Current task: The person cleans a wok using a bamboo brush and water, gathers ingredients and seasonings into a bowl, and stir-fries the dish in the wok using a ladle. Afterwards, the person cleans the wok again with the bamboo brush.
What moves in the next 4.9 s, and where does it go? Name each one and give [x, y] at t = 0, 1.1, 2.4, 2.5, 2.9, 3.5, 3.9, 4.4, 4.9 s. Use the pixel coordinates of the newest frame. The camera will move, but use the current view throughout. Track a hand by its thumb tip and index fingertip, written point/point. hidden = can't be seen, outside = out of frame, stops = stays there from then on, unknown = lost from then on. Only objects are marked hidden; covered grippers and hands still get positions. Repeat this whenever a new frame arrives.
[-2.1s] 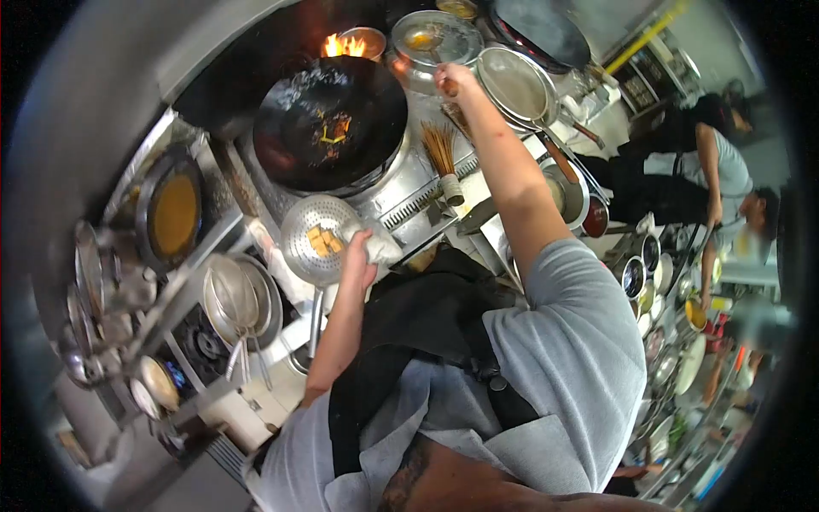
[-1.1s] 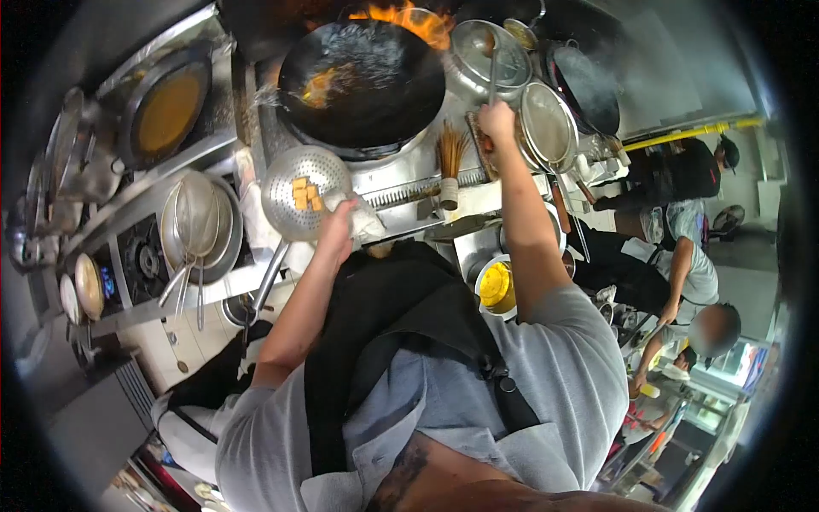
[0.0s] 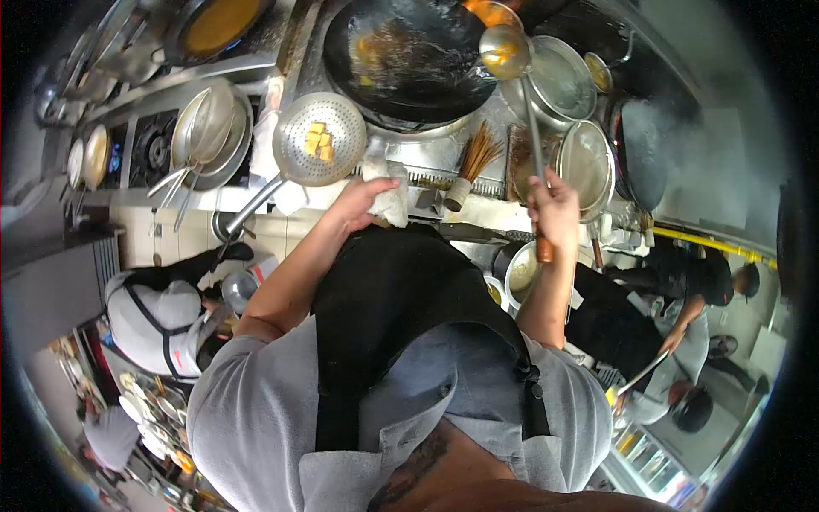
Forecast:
long steel ladle with wooden grip: [531, 128] [342, 92] [421, 104] [417, 103] [392, 87] [361, 83] [348, 90] [318, 65] [349, 65]
bamboo wok brush: [472, 166] [484, 155] [429, 52] [421, 32] [406, 62] [403, 62] [407, 70] [511, 1] [490, 57]
white cloth: [386, 189] [341, 120] [360, 143] [357, 142] [350, 134] [333, 115] [317, 124] [284, 99] [286, 148]
left hand: [396, 182]/[400, 178] [349, 114]/[361, 124] [364, 134]/[377, 147] [364, 131]/[376, 143] [359, 127]/[367, 138] [340, 111]/[346, 125] [328, 118]/[333, 133] [270, 96]/[282, 86] [290, 153]/[291, 134]
right hand: [534, 181]/[530, 180] [478, 183]/[475, 182] [459, 53]/[451, 50] [454, 46]/[448, 42] [442, 71]/[431, 64] [435, 69]/[434, 67] [428, 93]/[426, 77] [498, 24]/[521, 5] [515, 108]/[516, 76]

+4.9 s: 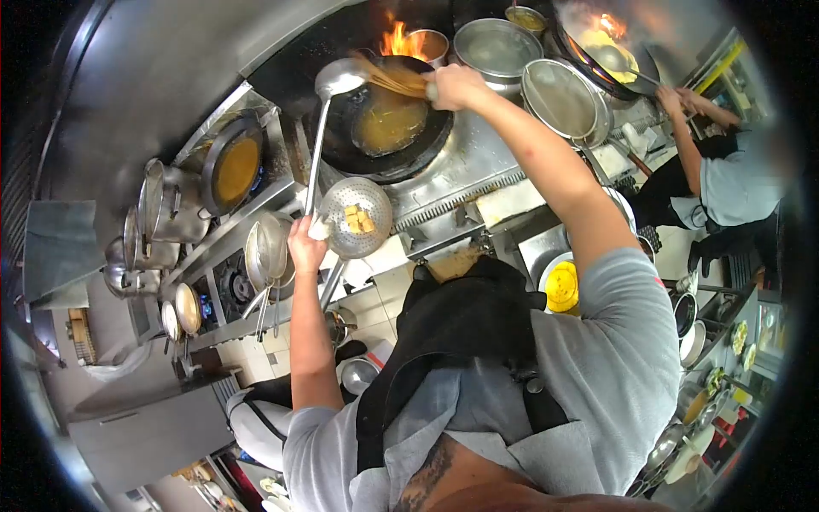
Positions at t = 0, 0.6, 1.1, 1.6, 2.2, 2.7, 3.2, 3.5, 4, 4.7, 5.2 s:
large black wok: [384, 118] [384, 118] [384, 118] [384, 118] [384, 118] [384, 118] [384, 118] [384, 118] [378, 125] [380, 107] [363, 109]
long steel ladle with wooden grip: [317, 151] [367, 170] [459, 200] [502, 181] [514, 203] stops
bamboo wok brush: [403, 81] [424, 84] [508, 64] [463, 81] [349, 136] [360, 102] [324, 124] [400, 96] [440, 88] [426, 84] [394, 167]
white cloth: [319, 229] [369, 247] [456, 265] [517, 204] [368, 233] [346, 237] [358, 229] [387, 202] [373, 191] [358, 160] [376, 196]
left hand: [324, 231]/[317, 218] [379, 248]/[370, 240] [463, 267]/[452, 258] [522, 200]/[511, 197] [361, 221]/[366, 217] [342, 228]/[348, 225] [355, 223]/[362, 219] [372, 185]/[384, 186] [365, 176]/[371, 177] [359, 148]/[344, 162] [366, 185]/[359, 190]
right hand: [442, 99]/[428, 78] [472, 112]/[462, 85] [527, 86]/[526, 57] [483, 118]/[479, 91] [367, 133]/[373, 130] [378, 115]/[385, 109] [336, 136]/[344, 135] [416, 100]/[420, 95] [467, 101]/[462, 83] [440, 97]/[440, 83] [424, 178]/[409, 159]

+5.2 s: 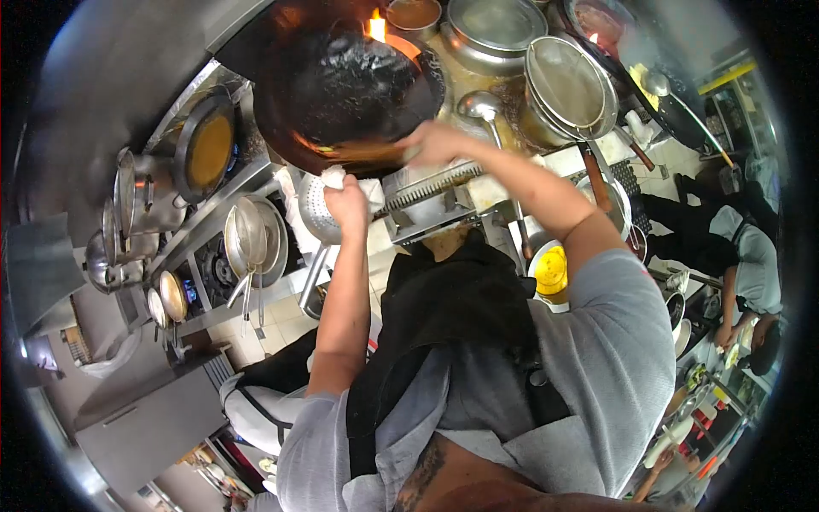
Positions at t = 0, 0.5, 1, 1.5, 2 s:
bamboo wok brush: [377, 154] [345, 48] [360, 15] outside [423, 5]
white cloth: [358, 187] [378, 164] [379, 168] [376, 168] [379, 197]
left hand: [347, 176]/[339, 180] [367, 151]/[375, 158] [370, 154]/[379, 158] [367, 152]/[376, 156] [368, 177]/[375, 177]
right hand: [411, 167]/[395, 144] [358, 73]/[363, 67] [363, 26]/[380, 29] [389, 17]/[396, 16] [437, 19]/[442, 16]

